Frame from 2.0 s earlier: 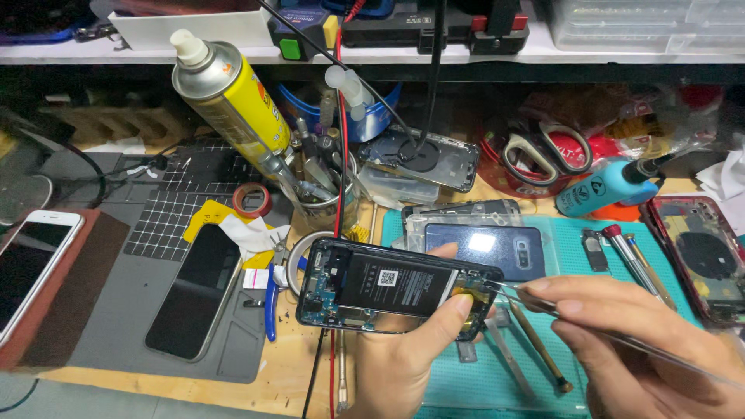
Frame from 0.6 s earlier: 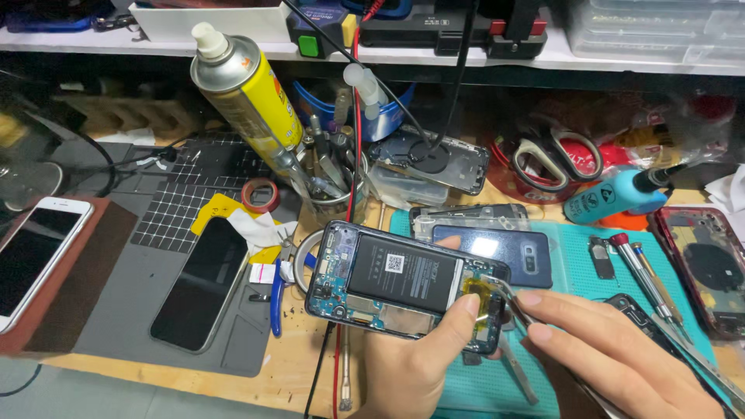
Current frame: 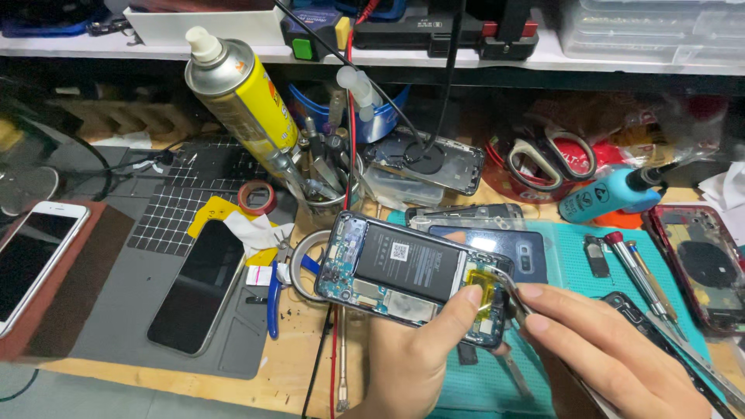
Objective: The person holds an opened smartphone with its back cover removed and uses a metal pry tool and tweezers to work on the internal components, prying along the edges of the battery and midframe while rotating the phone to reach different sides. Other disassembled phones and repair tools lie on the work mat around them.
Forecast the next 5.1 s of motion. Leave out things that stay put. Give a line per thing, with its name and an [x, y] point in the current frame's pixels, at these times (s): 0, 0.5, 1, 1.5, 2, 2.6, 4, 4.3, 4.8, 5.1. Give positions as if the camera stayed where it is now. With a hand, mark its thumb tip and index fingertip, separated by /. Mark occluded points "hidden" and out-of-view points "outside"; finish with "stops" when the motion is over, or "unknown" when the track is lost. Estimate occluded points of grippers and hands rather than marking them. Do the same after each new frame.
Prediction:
opened smartphone with exposed battery: [413, 279] [414, 277] [414, 273] [420, 268] [405, 282] [409, 250] [400, 253] [406, 261] [411, 263] [440, 262]
curved metal tweezers: [559, 355] [565, 358] [555, 358] [542, 361] [642, 310] [614, 350] [654, 304] [550, 275] [539, 261] [559, 242]
left hand: [471, 293]/[460, 243] [473, 287]/[465, 238] [469, 287]/[460, 241] [469, 277]/[464, 242] [467, 286]/[461, 237] [467, 278]/[463, 223] [453, 269]/[440, 236] [462, 278]/[458, 246] [445, 264]/[446, 230] [361, 288]/[440, 226]
right hand: [537, 353]/[532, 311] [529, 337]/[528, 305] [530, 338]/[520, 305] [525, 357]/[511, 308] [592, 295]/[592, 276] [544, 313]/[553, 293] [622, 289]/[602, 266] [487, 286]/[496, 255] [504, 276]/[487, 268] [529, 249]/[508, 251]

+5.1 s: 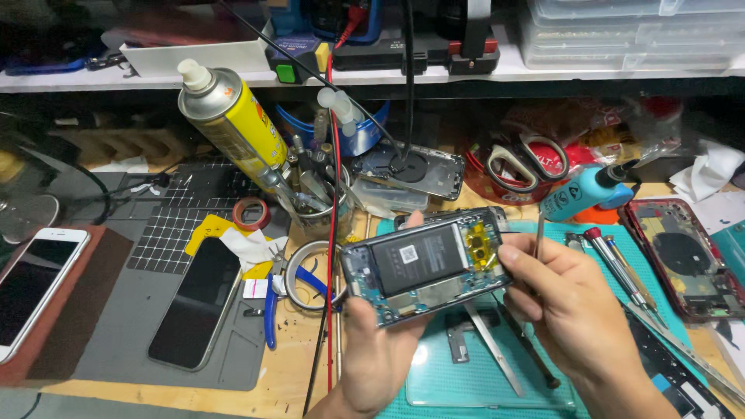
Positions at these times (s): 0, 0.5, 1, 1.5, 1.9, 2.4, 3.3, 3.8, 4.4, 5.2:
opened smartphone with exposed battery: [426, 267] [467, 302] [443, 281] [443, 282] [456, 296] [456, 302] [453, 304] [461, 275] [483, 311] [469, 298]
curved metal tweezers: [539, 242] [575, 254] [581, 258] [587, 238] [634, 253] [623, 241] [605, 251] [591, 251] [638, 274] [634, 310]
left hand: [347, 294]/[423, 233] [465, 302]/[500, 296] [444, 304]/[477, 283] [446, 301]/[477, 282] [461, 302]/[491, 295] [456, 307]/[487, 291] [453, 301]/[493, 292] [468, 300]/[487, 268] [469, 318]/[498, 281] [459, 317]/[496, 283]
right hand: [511, 250]/[492, 253] [567, 232]/[528, 243] [538, 281]/[539, 263] [554, 259]/[539, 262] [571, 274]/[576, 250] [578, 253]/[558, 258] [596, 248]/[553, 275] [575, 259]/[546, 245] [651, 241]/[597, 269] [573, 311]/[593, 291]

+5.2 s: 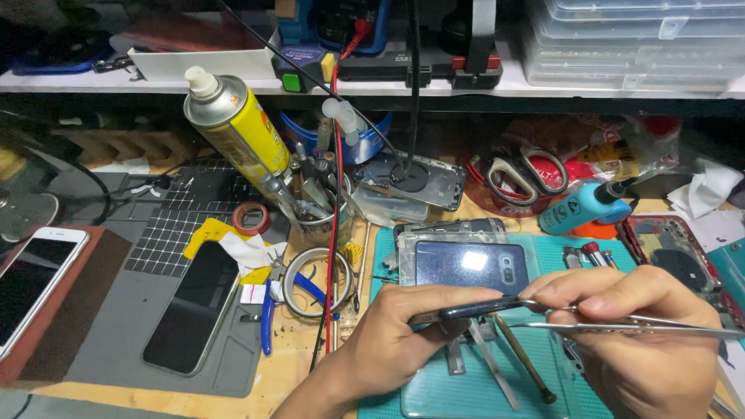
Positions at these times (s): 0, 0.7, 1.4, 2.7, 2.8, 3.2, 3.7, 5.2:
opened smartphone with exposed battery: [466, 311] [463, 312] [467, 315] [424, 322] [418, 319] [421, 309] [419, 322] [373, 262]
curved metal tweezers: [629, 328] [627, 329] [636, 325] [565, 296] [562, 295] [551, 291] [569, 292] [525, 313]
left hand: [455, 329]/[492, 296] [456, 330]/[489, 298] [473, 338]/[498, 307] [439, 344]/[462, 326] [432, 339]/[457, 324] [433, 331]/[460, 322] [436, 341]/[465, 329] [393, 268]/[412, 240]
right hand: [569, 327]/[589, 307] [567, 324]/[583, 309] [567, 326]/[582, 313] [510, 302]/[492, 279] [504, 303]/[491, 287] [504, 309]/[499, 304] [506, 308]/[509, 315] [479, 337]/[485, 333]

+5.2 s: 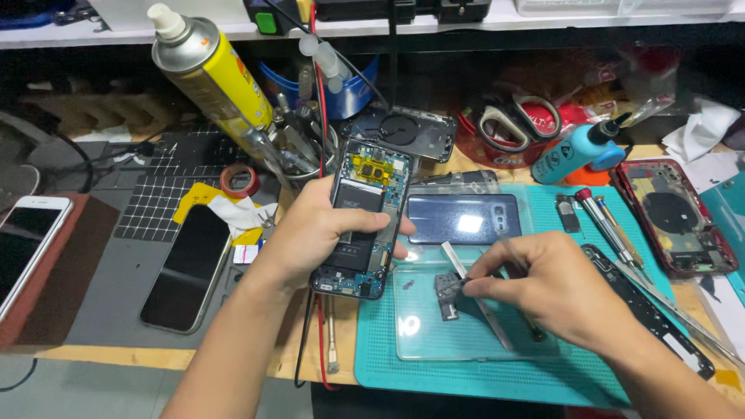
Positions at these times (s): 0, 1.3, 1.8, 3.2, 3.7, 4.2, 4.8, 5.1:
opened smartphone with exposed battery: [362, 219] [461, 272] [457, 269] [434, 226] [433, 224] [433, 224] [421, 226] [419, 226]
curved metal tweezers: [516, 265] [595, 236] [583, 226] [521, 289] [494, 294] [489, 285] [540, 248] [549, 232]
left hand: [382, 223]/[401, 195] [474, 248]/[511, 231] [468, 233]/[499, 232] [439, 193]/[461, 182] [441, 194]/[460, 178] [441, 194]/[461, 179] [423, 186]/[449, 173] [415, 184]/[449, 171]
right hand: [471, 291]/[477, 286] [524, 256]/[519, 238] [522, 248]/[512, 234] [476, 262]/[480, 243] [472, 260]/[480, 244] [469, 263]/[477, 244] [472, 259]/[477, 242] [483, 255]/[477, 251]

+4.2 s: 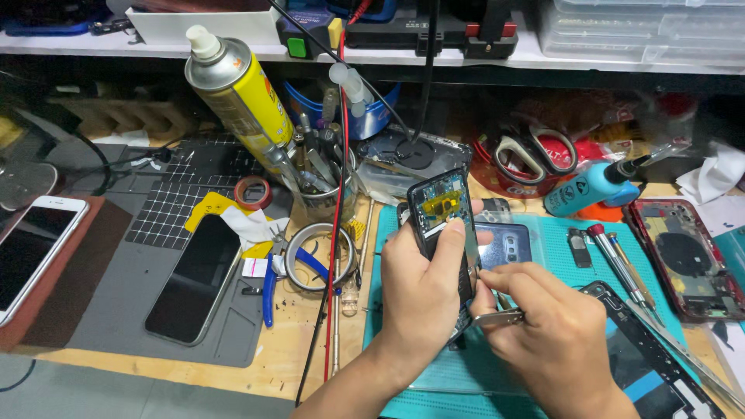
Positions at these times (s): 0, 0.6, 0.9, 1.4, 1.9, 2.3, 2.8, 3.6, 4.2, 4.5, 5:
curved metal tweezers: [498, 315] [551, 280] [560, 264] [564, 260] [568, 263] [572, 264] [565, 263] [573, 278] [563, 321] [548, 343] [563, 355]
left hand: [455, 221]/[475, 207] [438, 213]/[465, 201] [431, 210]/[465, 199] [433, 210]/[469, 195] [439, 213]/[479, 201] [444, 218]/[484, 206] [436, 207]/[464, 196] [442, 211]/[471, 199] [438, 205]/[465, 193] [435, 208]/[462, 196] [444, 217]/[474, 205]
right hand: [479, 291]/[489, 273] [481, 287]/[486, 269] [493, 283]/[486, 278] [497, 286]/[491, 284] [500, 290]/[494, 286] [503, 293]/[497, 289] [496, 285]/[490, 284] [499, 293]/[506, 289] [487, 323]/[479, 294] [482, 329]/[476, 308] [491, 333]/[487, 315]

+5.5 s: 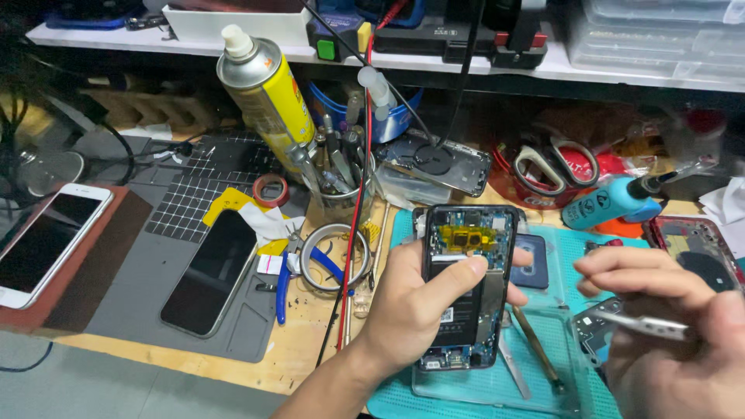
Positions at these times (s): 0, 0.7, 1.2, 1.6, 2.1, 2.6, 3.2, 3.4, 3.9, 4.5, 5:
opened smartphone with exposed battery: [467, 287] [459, 295] [423, 245] [423, 248] [442, 267] [421, 245] [420, 249] [419, 268] [412, 273] [398, 285] [397, 287]
curved metal tweezers: [646, 326] [640, 296] [591, 332] [627, 268] [638, 278] [559, 303] [560, 311] [554, 319] [546, 319] [536, 324] [531, 323]
left hand: [479, 258]/[516, 252] [466, 256]/[505, 256] [372, 211]/[435, 199] [358, 204]/[436, 203] [401, 209]/[483, 237] [461, 255]/[443, 193] [502, 310]/[415, 179] [511, 318]/[426, 190] [505, 316]/[420, 189] [499, 319]/[429, 206] [501, 320]/[441, 214]
right hand: [704, 299]/[619, 294] [589, 288]/[588, 264] [533, 319]/[537, 295] [582, 273]/[569, 271] [634, 285]/[612, 259] [572, 324]/[584, 317] [545, 316]/[535, 299] [540, 326]/[523, 308] [529, 324]/[512, 309] [521, 331]/[510, 310] [516, 327]/[505, 307]

